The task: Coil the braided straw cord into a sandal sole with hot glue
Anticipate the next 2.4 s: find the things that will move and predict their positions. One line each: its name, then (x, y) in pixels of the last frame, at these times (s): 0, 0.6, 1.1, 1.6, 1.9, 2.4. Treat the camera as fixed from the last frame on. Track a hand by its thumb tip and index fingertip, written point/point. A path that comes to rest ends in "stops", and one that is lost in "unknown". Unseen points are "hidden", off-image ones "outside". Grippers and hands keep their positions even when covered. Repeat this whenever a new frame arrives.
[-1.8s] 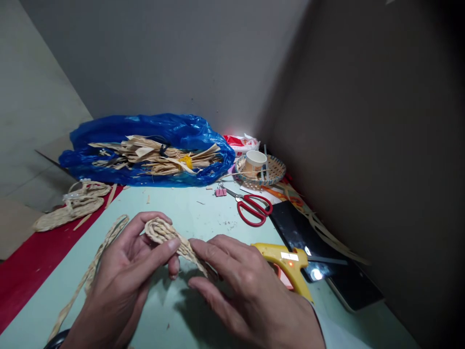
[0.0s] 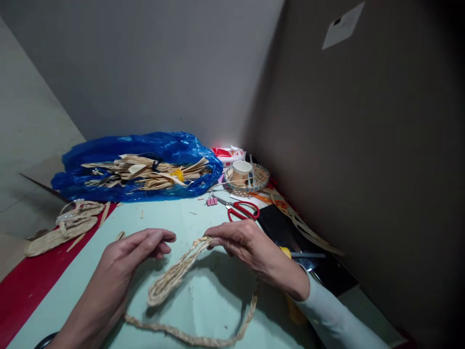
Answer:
coiled braided straw sole: (182, 269) (177, 266) (179, 245) (206, 236) (205, 242) (175, 262)
left hand: (166, 230)/(173, 237) (179, 242)/(175, 244) (171, 239)/(168, 231) (170, 234)/(163, 252) (166, 239)/(160, 250) (168, 238)/(170, 217)
right hand: (207, 242)/(199, 245) (206, 242)/(199, 244) (222, 258)/(211, 242) (243, 255)/(235, 238) (241, 261)/(235, 245) (210, 307)/(197, 277)

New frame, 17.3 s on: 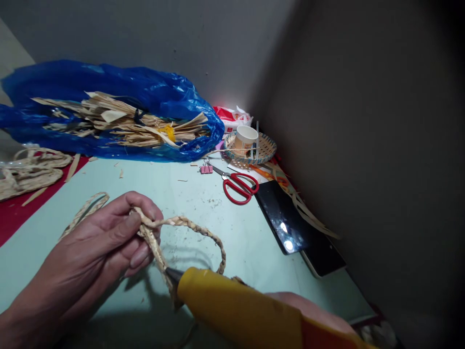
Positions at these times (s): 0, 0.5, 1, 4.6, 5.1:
coiled braided straw sole: (157, 254) (157, 253) (142, 206) (170, 236) (172, 228)
yellow hot glue gun: hidden hidden (301, 225) (282, 234) (282, 234)
left hand: (151, 214)/(149, 218) (154, 218)/(149, 220) (136, 193)/(131, 191) (161, 221)/(157, 214) (172, 218)/(163, 210)

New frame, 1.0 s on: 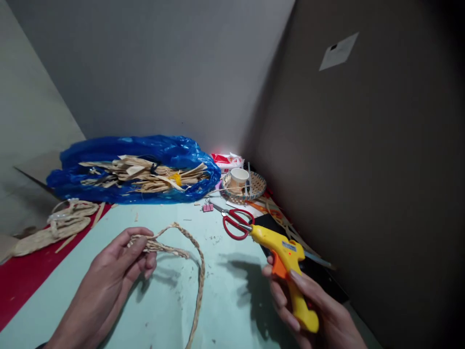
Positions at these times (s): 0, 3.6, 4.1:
coiled braided straw sole: (158, 246) (178, 273) (179, 266)
yellow hot glue gun: (285, 256) (271, 266) (271, 266)
left hand: (157, 237)/(150, 234) (171, 260)/(167, 253) (180, 256)/(171, 249)
right hand: (287, 269)/(270, 268) (195, 306)/(199, 301) (200, 279)/(199, 281)

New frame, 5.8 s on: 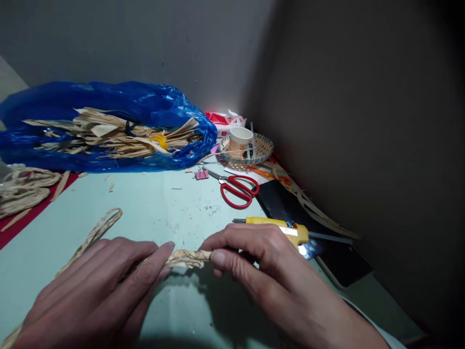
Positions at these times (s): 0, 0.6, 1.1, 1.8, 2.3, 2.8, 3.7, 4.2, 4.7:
coiled braided straw sole: (178, 259) (177, 257) (178, 258) (179, 264) (164, 237) (164, 222) (159, 227) (138, 257) (141, 248)
left hand: (150, 274)/(175, 252) (149, 271)/(181, 243) (156, 271)/(183, 249) (160, 269)/(180, 260) unknown
right hand: (210, 250)/(195, 261) (209, 253)/(192, 257) (190, 269)/(195, 269) (190, 265)/(193, 278) (212, 242)/(211, 258) (215, 239)/(208, 238) (213, 245)/(204, 242) (208, 260)/(192, 261) (214, 252)/(199, 255)

